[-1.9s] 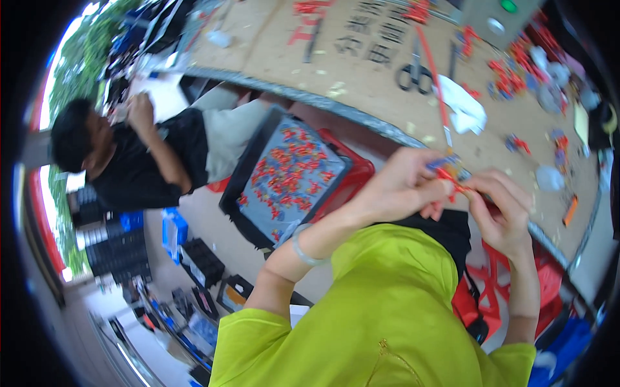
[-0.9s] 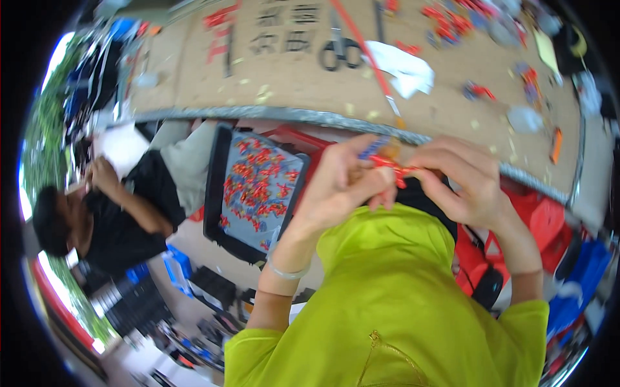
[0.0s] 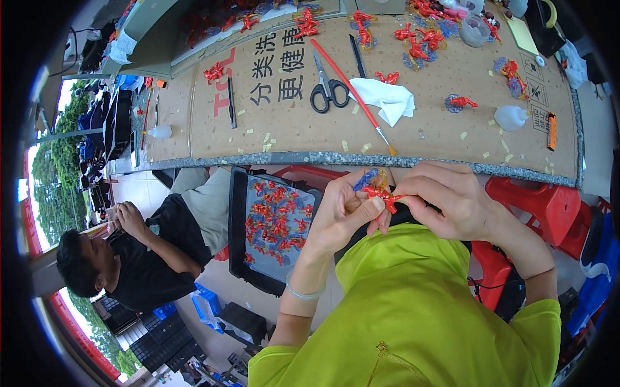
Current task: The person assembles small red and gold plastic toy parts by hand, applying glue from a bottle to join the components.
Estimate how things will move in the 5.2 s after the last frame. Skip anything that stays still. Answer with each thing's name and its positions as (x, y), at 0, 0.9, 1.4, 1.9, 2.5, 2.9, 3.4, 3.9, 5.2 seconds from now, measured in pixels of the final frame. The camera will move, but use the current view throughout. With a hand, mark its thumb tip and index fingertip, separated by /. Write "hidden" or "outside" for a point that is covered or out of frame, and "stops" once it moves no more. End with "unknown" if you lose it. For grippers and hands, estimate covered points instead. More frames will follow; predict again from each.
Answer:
red and gold plastic toy with blue base: (378, 190) (375, 167) (372, 161) (393, 165) (409, 155) (412, 152) (410, 156) (410, 156) (407, 151)
left hand: (385, 198)/(390, 184) (387, 174)/(391, 164) (376, 169)/(375, 150) (383, 169)/(391, 155) (399, 168)/(402, 150) (406, 165)/(408, 148) (406, 164)/(409, 149) (406, 166)/(410, 147) (404, 161)/(409, 143)
right hand: (410, 200)/(411, 192) (411, 164)/(400, 154) (396, 159)/(389, 149) (405, 150)/(402, 151) (422, 136)/(421, 142) (424, 136)/(426, 142) (421, 138)/(424, 146) (421, 140)/(423, 144) (418, 136)/(419, 140)

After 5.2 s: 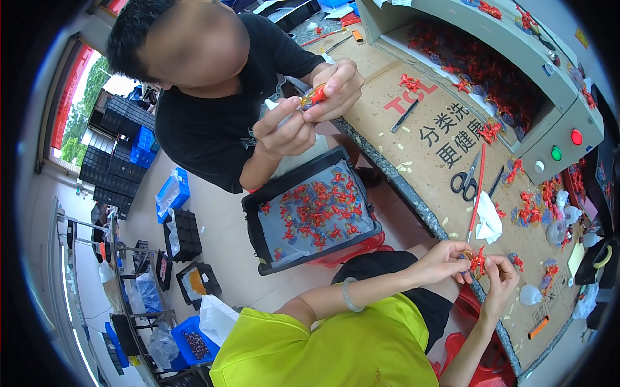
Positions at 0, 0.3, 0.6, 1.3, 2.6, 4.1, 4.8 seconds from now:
red and gold plastic toy with blue base: (476, 261) (475, 266) (464, 255) (468, 262) (473, 248) (463, 259) (457, 267)
left hand: (470, 265)/(478, 258) (469, 267)/(477, 264) (458, 253)/(466, 249) (468, 262)/(474, 259) (464, 255)/(470, 242) (456, 268)/(461, 257) (453, 274)/(456, 264)
right hand: (489, 259)/(486, 262) (489, 265)/(484, 265) (476, 264)/(475, 258) (482, 271)/(485, 264) (480, 264)/(485, 260) (483, 261)/(473, 253) (473, 269)/(469, 260)

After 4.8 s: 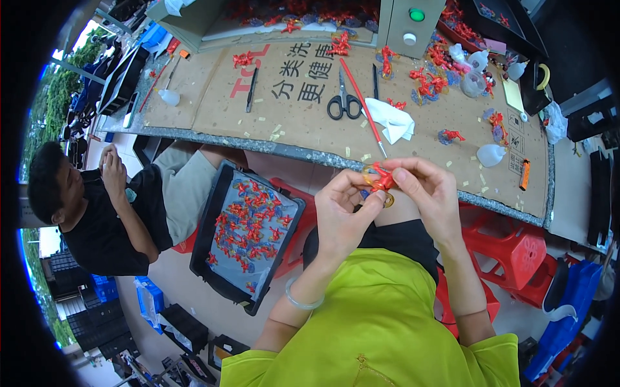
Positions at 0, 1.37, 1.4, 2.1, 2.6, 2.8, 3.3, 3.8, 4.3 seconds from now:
red and gold plastic toy with blue base: (380, 184) (394, 175) (394, 175) (377, 159) (391, 167) (388, 168) (389, 171) (396, 161) (354, 149)
white plastic glue bottle: (490, 155) (490, 155) (490, 155) (490, 155) (492, 162) (467, 176) (459, 173) (490, 162) (488, 154)
left hand: (381, 192)/(378, 181) (380, 166)/(388, 167) (377, 164)/(389, 166) (376, 164)/(367, 143) (398, 176)/(387, 149) (396, 175)/(386, 148) (390, 179)/(386, 150) (398, 164)/(399, 145) (359, 155)/(354, 133)
right hand: (397, 173)/(389, 168) (392, 152)/(394, 158) (392, 153)/(394, 159) (479, 170)/(491, 160) (490, 157)/(501, 145) (471, 175)/(466, 154) (469, 173)/(452, 169) (484, 162)/(490, 152) (416, 150)/(418, 133)

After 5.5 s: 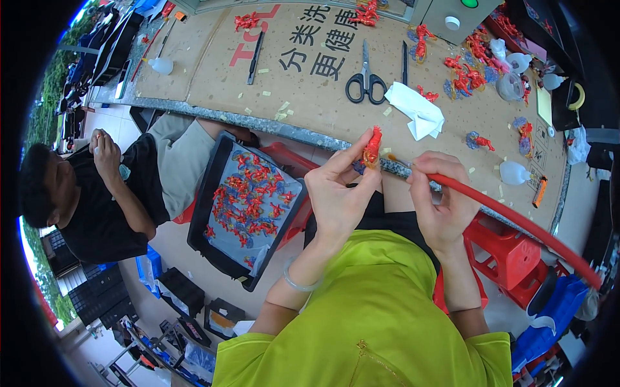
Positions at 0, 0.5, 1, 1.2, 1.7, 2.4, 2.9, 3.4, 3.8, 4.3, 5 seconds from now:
red and gold plastic toy with blue base: (371, 152) (375, 155) (387, 156) (389, 155) (393, 158) (394, 155) (399, 154) (387, 158) (351, 150) (322, 147) (281, 151)
red-handled paintbrush: (480, 198) (463, 190) (446, 194) (450, 191) (457, 193) (462, 190) (455, 185) (444, 185) (438, 181) (378, 222) (301, 220)
left hand: (375, 164)/(368, 130) (376, 169)/(369, 133) (389, 172)/(368, 130) (392, 175)/(372, 132) (391, 179)/(378, 134) (389, 170)/(375, 136) (389, 177)/(365, 131) (381, 175)/(368, 145) (344, 168)/(334, 156) (319, 165)/(305, 156) (283, 167)/(270, 162)
right hand: (416, 175)/(424, 164) (438, 157)/(440, 139) (408, 167)/(426, 161) (415, 163)/(432, 159) (420, 162)/(435, 157) (422, 161)/(438, 154) (412, 157)/(431, 148) (402, 159)/(415, 145) (416, 174)/(395, 142) (342, 203)/(343, 176) (284, 201)/(294, 177)

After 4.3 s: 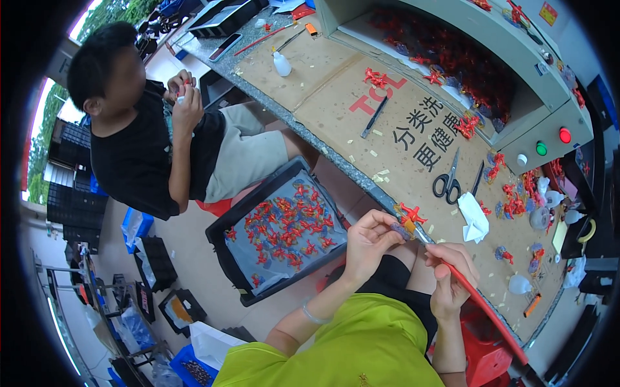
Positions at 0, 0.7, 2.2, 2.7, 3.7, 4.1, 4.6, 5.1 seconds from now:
red and gold plastic toy with blue base: (409, 220) (377, 208) (347, 206) (381, 214) (444, 242) (373, 228) hidden hidden
red-handled paintbrush: (465, 283) (432, 267) (397, 263) (446, 275) (528, 281) (529, 257) (492, 221) (476, 217)
left hand: (399, 232)/(393, 221) (371, 221)/(362, 212) (343, 218)/(335, 211) (373, 225)/(368, 216) (440, 251)/(432, 244) (364, 242)/(361, 231) (375, 189)/(388, 172) (459, 71)/(463, 62)
right hand: (435, 266)/(429, 248) (396, 251)/(395, 235) (348, 240)/(356, 229) (394, 245)/(396, 238) (517, 271)/(493, 264) (502, 263)/(487, 271) (483, 253)/(479, 268) (481, 248)/(486, 248)

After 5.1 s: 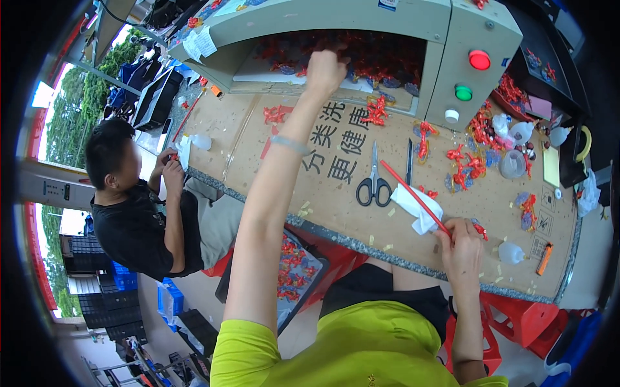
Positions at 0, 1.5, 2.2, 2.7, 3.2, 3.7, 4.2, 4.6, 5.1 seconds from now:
red and gold plastic toy with blue base: hidden hidden (408, 252) (404, 261) (387, 270) (406, 274) (410, 275) (401, 275) (398, 272)
left hand: (345, 58)/(344, 47) (377, 28)/(372, 21) (387, 260)/(377, 258) (386, 266)/(376, 263) (375, 272)/(379, 249) (397, 280)/(400, 255) (400, 281)/(403, 258) (403, 281)/(403, 263) (395, 274)/(403, 267)
right hand: (441, 234)/(448, 233) (416, 252)/(413, 247) (424, 261)/(429, 240) (419, 264)/(424, 242) (406, 264)/(403, 258) (425, 266)/(417, 262) (427, 265)/(420, 263) (420, 261)/(415, 270) (417, 266)/(415, 261)

